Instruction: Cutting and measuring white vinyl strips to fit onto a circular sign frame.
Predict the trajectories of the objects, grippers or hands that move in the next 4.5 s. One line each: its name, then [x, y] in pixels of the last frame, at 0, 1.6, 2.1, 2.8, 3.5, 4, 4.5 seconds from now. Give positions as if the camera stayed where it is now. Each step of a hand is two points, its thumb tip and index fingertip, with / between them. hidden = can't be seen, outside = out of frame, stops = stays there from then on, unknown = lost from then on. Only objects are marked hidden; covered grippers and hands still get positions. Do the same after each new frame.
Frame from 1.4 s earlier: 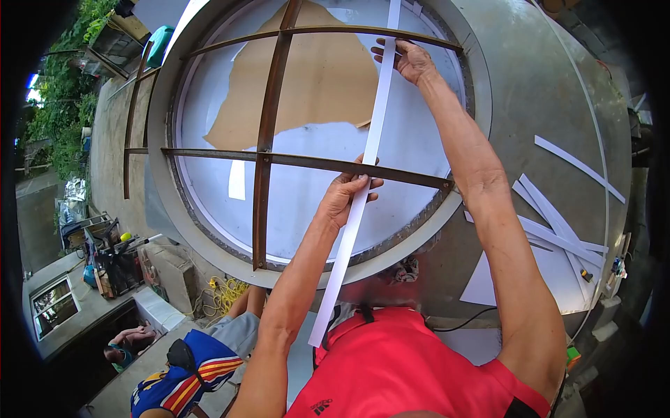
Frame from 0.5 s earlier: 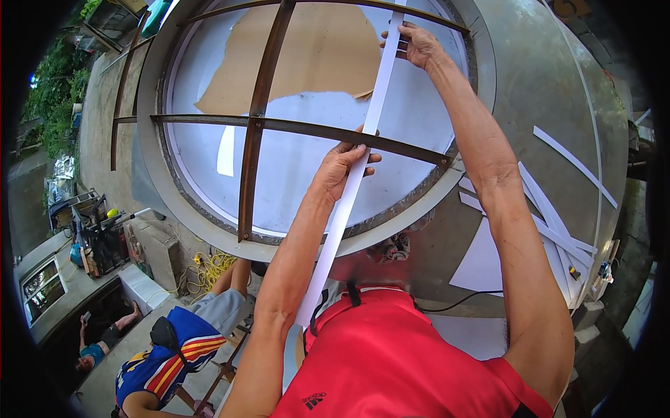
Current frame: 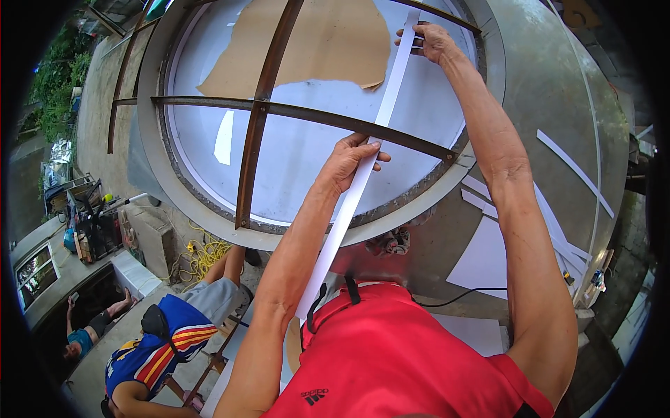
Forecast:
long white vinyl strip: [378, 130] [371, 117] [369, 110] [372, 133] [359, 112] [368, 110] [351, 122]
left hand: [378, 144]/[379, 134] [369, 134]/[373, 129] [366, 132]/[370, 129] [371, 119]/[373, 113] [357, 139]/[361, 128] [362, 142]/[366, 131] [347, 146]/[352, 136]
right hand: [414, 23]/[406, 24] [396, 30]/[391, 28] [390, 36]/[386, 28] [393, 34]/[386, 25] [379, 39]/[375, 26] [388, 39]/[383, 34] [383, 62]/[375, 61]

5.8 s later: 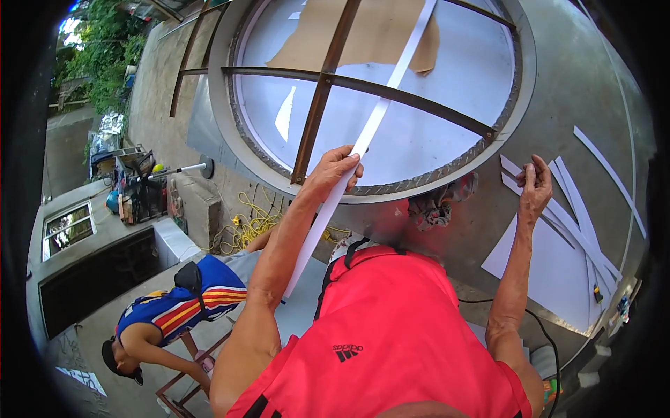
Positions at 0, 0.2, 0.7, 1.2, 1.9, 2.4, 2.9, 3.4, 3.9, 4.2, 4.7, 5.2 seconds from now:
long white vinyl strip: [367, 134] [359, 152] [364, 140] [374, 143] [406, 148] [429, 128] [428, 122] [427, 122] [428, 122] [428, 123] [428, 119] [432, 124]
left hand: [356, 154]/[364, 152] [353, 163]/[360, 156] [358, 151]/[368, 149] [377, 133]/[387, 131] [402, 85]/[399, 87] [460, 72]/[458, 76] [458, 58]/[462, 61] [458, 58]/[461, 56] [459, 60]/[465, 52] [459, 60]/[465, 52] [463, 49]/[462, 37] [468, 66]/[472, 71]
right hand: [530, 165]/[532, 156] [509, 181]/[510, 171] [255, 372]/[232, 377] [329, 229]/[346, 216] [379, 221]/[380, 207] [380, 238]/[383, 227] [370, 253]/[370, 245] [367, 250]/[378, 239] [364, 249]/[375, 238] [367, 249]/[377, 240] [366, 244]/[373, 238] [369, 250]/[375, 243]

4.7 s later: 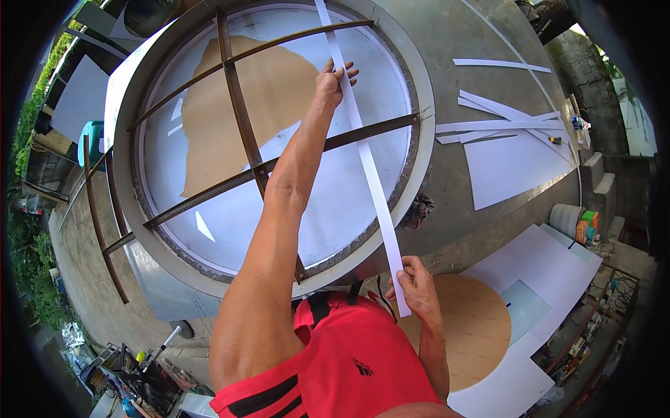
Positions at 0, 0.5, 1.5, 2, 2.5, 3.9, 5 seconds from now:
long white vinyl strip: [362, 144] [369, 146] [374, 147] [380, 147] stops
left hand: [341, 69]/[330, 59] [356, 80]/[359, 81] [368, 117]/[365, 119] [369, 122]/[368, 123] stops
right hand: [400, 272]/[399, 264] [408, 274]/[405, 266] [410, 271]/[410, 259] [420, 261]/[425, 243] [396, 186]/[402, 176] [387, 193]/[394, 186] [389, 195]/[396, 179]

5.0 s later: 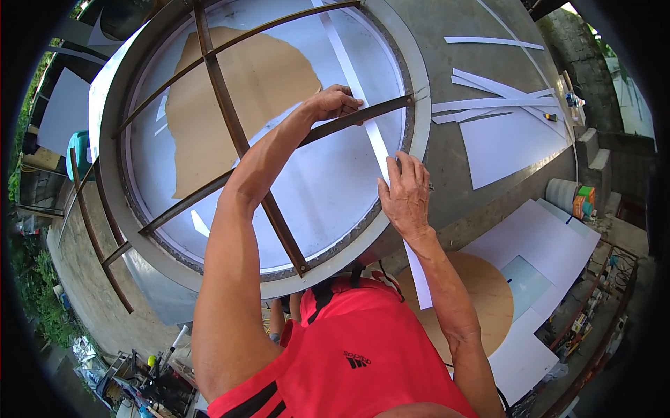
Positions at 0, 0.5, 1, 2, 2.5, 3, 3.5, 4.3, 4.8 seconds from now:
long white vinyl strip: [374, 133] [375, 136] [378, 140] [376, 134] [368, 127] [367, 130] [365, 129] [366, 119] [368, 128]
left hand: [363, 100]/[362, 103] [362, 99]/[359, 102] [363, 99]/[360, 102] [362, 99]/[359, 102] [355, 88]/[357, 90] [342, 55]/[338, 50] [330, 29]/[321, 26] [316, 7]/[316, 8] [319, 4]/[315, 8]
right hand: [387, 179]/[393, 163] [414, 201]/[414, 198] [392, 205]/[401, 189] [423, 170]/[427, 170] [401, 204]/[400, 217] [403, 216]/[399, 227] [410, 242]/[404, 240] [419, 244]/[413, 234] [447, 199]/[441, 203]

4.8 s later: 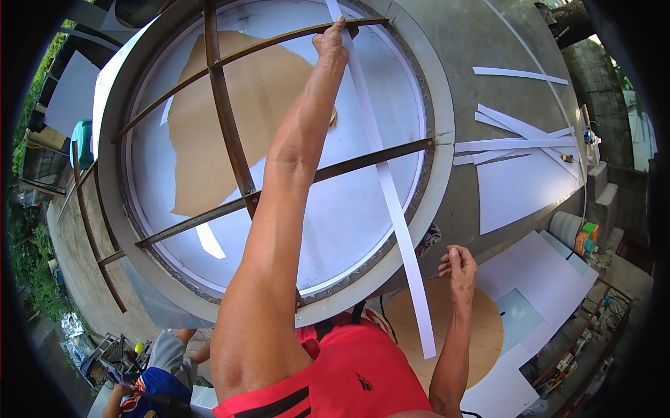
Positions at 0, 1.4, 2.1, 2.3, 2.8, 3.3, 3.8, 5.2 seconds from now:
long white vinyl strip: [380, 159] [372, 169] [373, 169] [376, 169] [375, 168] [379, 167] [376, 169] [373, 170]
right hand: [453, 249]/[446, 249] [438, 224]/[439, 224] stops

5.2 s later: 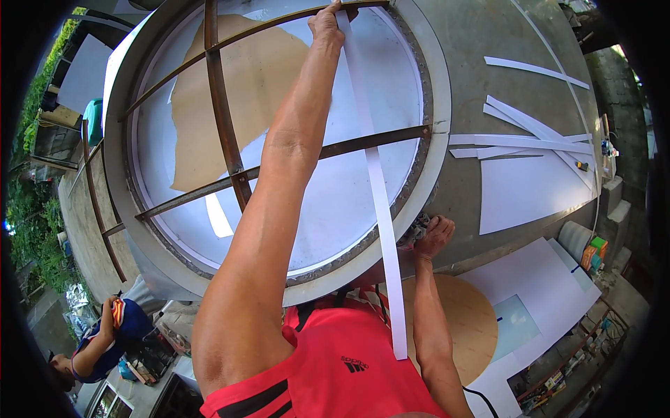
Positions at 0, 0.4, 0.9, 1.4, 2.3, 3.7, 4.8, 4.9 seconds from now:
long white vinyl strip: [373, 157] [373, 157] [384, 157] [381, 159] [401, 154] [379, 272] [412, 250] [414, 227]
left hand: outside/[333, 1] outside/[334, 1] [362, 18]/[357, 10] [366, 19]/[361, 14] [373, 26]/[369, 16] [326, 118]/[322, 124] [381, 132]/[386, 129] [378, 92]/[382, 90]
right hand: [437, 219]/[437, 219] [438, 219]/[438, 220] [438, 217]/[438, 218] [400, 249]/[395, 259] [443, 263]/[436, 256] [417, 382]/[416, 380] [426, 338]/[422, 332] [426, 319]/[420, 314]

